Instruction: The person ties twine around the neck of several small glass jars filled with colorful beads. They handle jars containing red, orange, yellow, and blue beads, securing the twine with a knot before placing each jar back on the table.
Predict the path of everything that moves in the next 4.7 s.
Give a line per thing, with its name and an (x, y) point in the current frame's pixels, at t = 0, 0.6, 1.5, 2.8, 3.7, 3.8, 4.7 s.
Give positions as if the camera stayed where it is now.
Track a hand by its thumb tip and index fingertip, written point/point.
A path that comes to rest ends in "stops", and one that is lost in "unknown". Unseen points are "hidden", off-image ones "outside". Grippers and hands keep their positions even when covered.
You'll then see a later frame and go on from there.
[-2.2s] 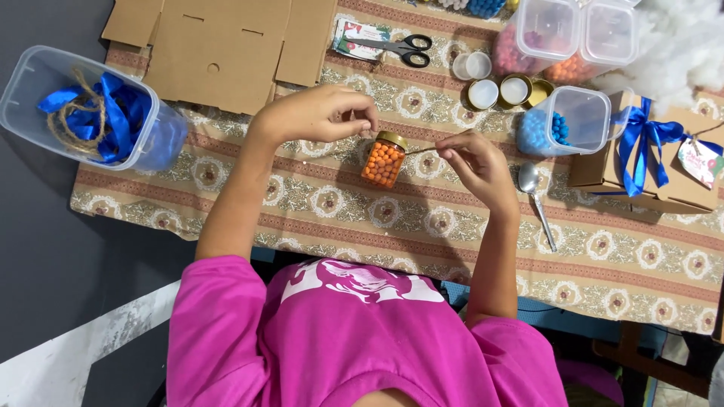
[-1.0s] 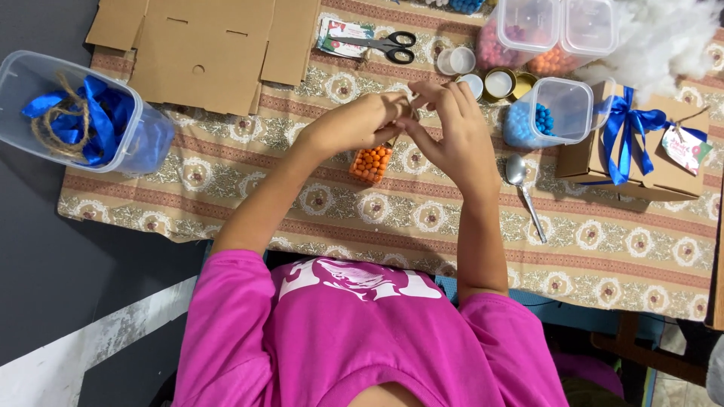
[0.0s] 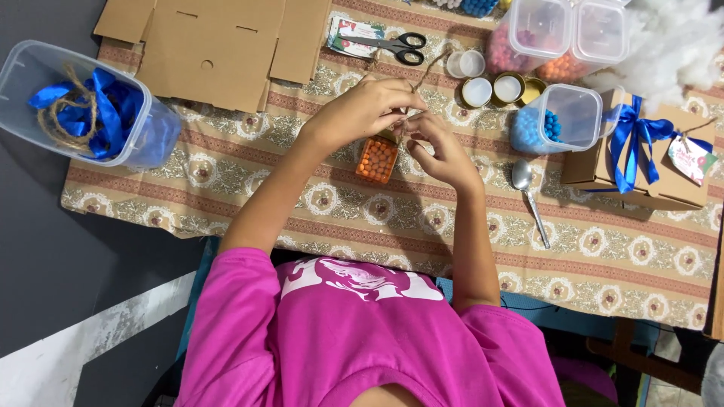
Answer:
glass jar of orange beads: (377, 158) (377, 158) (385, 157) (371, 158) (394, 157) (399, 157) (401, 141)
piece of twine: (403, 122) (410, 128) (402, 167) (394, 152) (421, 158) (424, 158) (409, 154)
left hand: (400, 119)/(422, 112) (402, 135)/(413, 120) (396, 159)/(385, 113) (375, 122)/(379, 137) (411, 159)/(416, 150) (418, 160)/(428, 154) (396, 160)/(397, 150)
right hand: (405, 146)/(403, 131) (434, 130)/(430, 118) (434, 192)/(429, 189) (409, 167)/(411, 165) (431, 156)/(434, 150) (434, 157)/(437, 153) (416, 158)/(421, 152)

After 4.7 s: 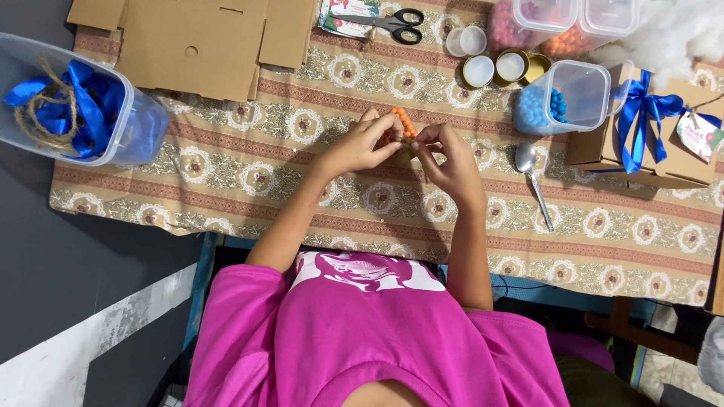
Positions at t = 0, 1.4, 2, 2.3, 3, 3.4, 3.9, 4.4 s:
glass jar of orange beads: (400, 128) (398, 128) (397, 129) (398, 128) (399, 129) (398, 133) (399, 135) (390, 87)
piece of twine: (408, 141) (401, 145) (400, 143) (400, 140) (404, 144) (405, 149) outside outside
left hand: (395, 148)/(396, 137) (389, 153)/(387, 139) (389, 153)/(384, 139) (389, 154)/(385, 140) (393, 171)/(393, 149) (384, 175)/(392, 159) (359, 193)/(360, 163) (274, 242)/(245, 203)
right hand: (417, 146)/(421, 139) (409, 151)/(410, 148) (404, 152)/(408, 151) (401, 153)/(407, 151) (419, 148)/(426, 146) (421, 149)/(427, 140) (395, 174)/(424, 132) (403, 99)/(385, 67)

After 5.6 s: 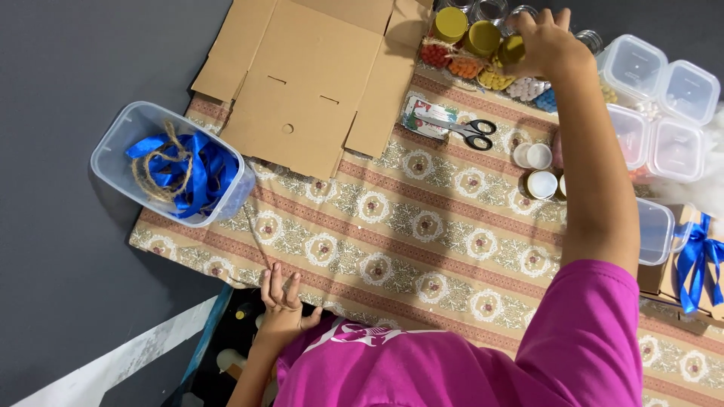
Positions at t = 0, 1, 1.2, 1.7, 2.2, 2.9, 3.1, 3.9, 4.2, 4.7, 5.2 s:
glass jar of yellow beads: (501, 68) (501, 68) (501, 68) (501, 68) (501, 68) (525, 72) (503, 133) (429, 243) stops
piece of twine: hidden (175, 166) (253, 147) (471, 211) (446, 217) (443, 214) (444, 216) (404, 211) (414, 211) (456, 237) (459, 229)
left hand: (321, 310)/(297, 274) (171, 173)/(172, 178) (240, 154)/(256, 145) (372, 208)/(390, 195) (382, 223)/(388, 205) (373, 228)/(380, 215) (377, 225)/(385, 214) (377, 204)/(383, 201) (381, 200)/(382, 196) (423, 219)/(440, 223) (437, 227)/(443, 224)
right hand: (500, 75)/(510, 19) (502, 176)/(504, 129) (472, 184)/(470, 143) (514, 213)/(496, 207) (526, 173)/(534, 158) (532, 86)/(549, 34) (520, 148)/(521, 105) (458, 238)/(456, 212) (475, 235)/(474, 227) (482, 247)/(468, 236) (480, 225)/(471, 214)

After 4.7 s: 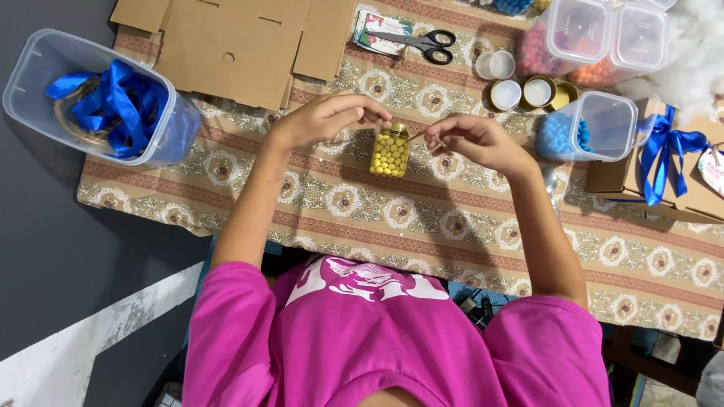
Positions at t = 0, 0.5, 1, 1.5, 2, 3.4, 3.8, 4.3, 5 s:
glass jar of yellow beads: (390, 151) (390, 151) (390, 151) (390, 151) (390, 151) (392, 159) (393, 162) (393, 163) (405, 157)
piece of twine: (412, 137) (414, 128) (416, 124) (414, 126) (416, 125) (405, 149) (409, 152) (411, 142) (418, 144)
left hand: (373, 118)/(393, 122) (394, 132)/(400, 129) (408, 129)/(412, 125) (398, 139)/(420, 124) (407, 129)/(425, 115) (389, 140)/(390, 108) (402, 145)/(409, 135) (395, 142)/(408, 138) (394, 138)/(411, 135)
right hand: (441, 146)/(426, 137) (432, 116)/(422, 105) (422, 146)/(436, 117) (422, 121)/(424, 112) (406, 150)/(413, 133) (440, 180)/(444, 171) (416, 167)/(417, 157) (420, 148)/(425, 150) (431, 156)/(433, 151)

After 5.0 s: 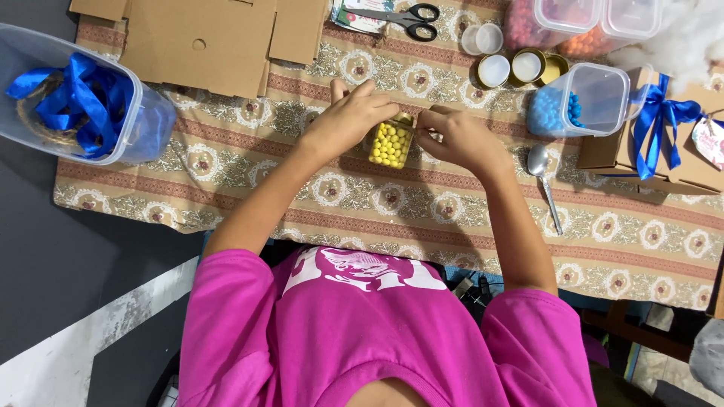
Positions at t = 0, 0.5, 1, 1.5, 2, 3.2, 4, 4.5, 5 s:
left hand: (380, 121)/(397, 117) (377, 119)/(400, 121) (379, 120)/(406, 116) (384, 137)/(397, 109) (377, 126)/(389, 108) (393, 151)/(413, 111) (410, 136)/(423, 124) (398, 130)/(404, 119) (387, 132)/(387, 125)
right hand: (419, 138)/(422, 133) (418, 139)/(414, 141) (414, 146)/(411, 152) (411, 132)/(404, 136) (412, 135)/(407, 134) (412, 149)/(412, 140) (423, 116)/(422, 117) (409, 131)/(413, 128) (401, 131)/(403, 126)

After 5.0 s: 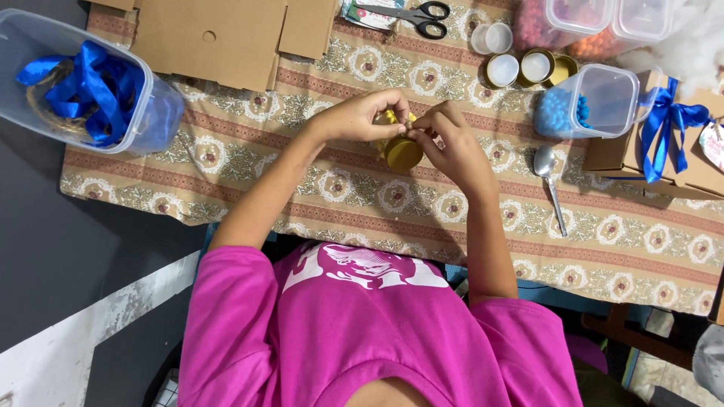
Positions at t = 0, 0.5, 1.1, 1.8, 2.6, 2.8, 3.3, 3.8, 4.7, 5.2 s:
glass jar of yellow beads: (399, 142) (402, 134) (412, 118) (428, 105) outside outside outside stops
glass jar of white beads: hidden hidden hidden hidden outside outside outside outside (386, 137) (385, 140)
piece of twine: (407, 131) (409, 117) (425, 114) outside stops
piece of twine: hidden hidden hidden (58, 113) (58, 113) (58, 113) (58, 113) (58, 113) (63, 91) (58, 103)
left hand: (400, 133)/(400, 126) (394, 122)/(404, 111) (397, 139)/(401, 104) (390, 147)/(402, 115) (305, 245)/(282, 193) (302, 243)/(283, 194) (298, 236)/(283, 194) (294, 240)/(283, 194) (59, 92)/(52, 70) (2, 95)/(19, 89)
right hand: (414, 132)/(416, 126) (420, 121)/(424, 119) (444, 120)/(454, 117) (458, 130)/(457, 124) (468, 6)/outside outside outside outside (393, 160)/(393, 114) (414, 154)/(410, 123)

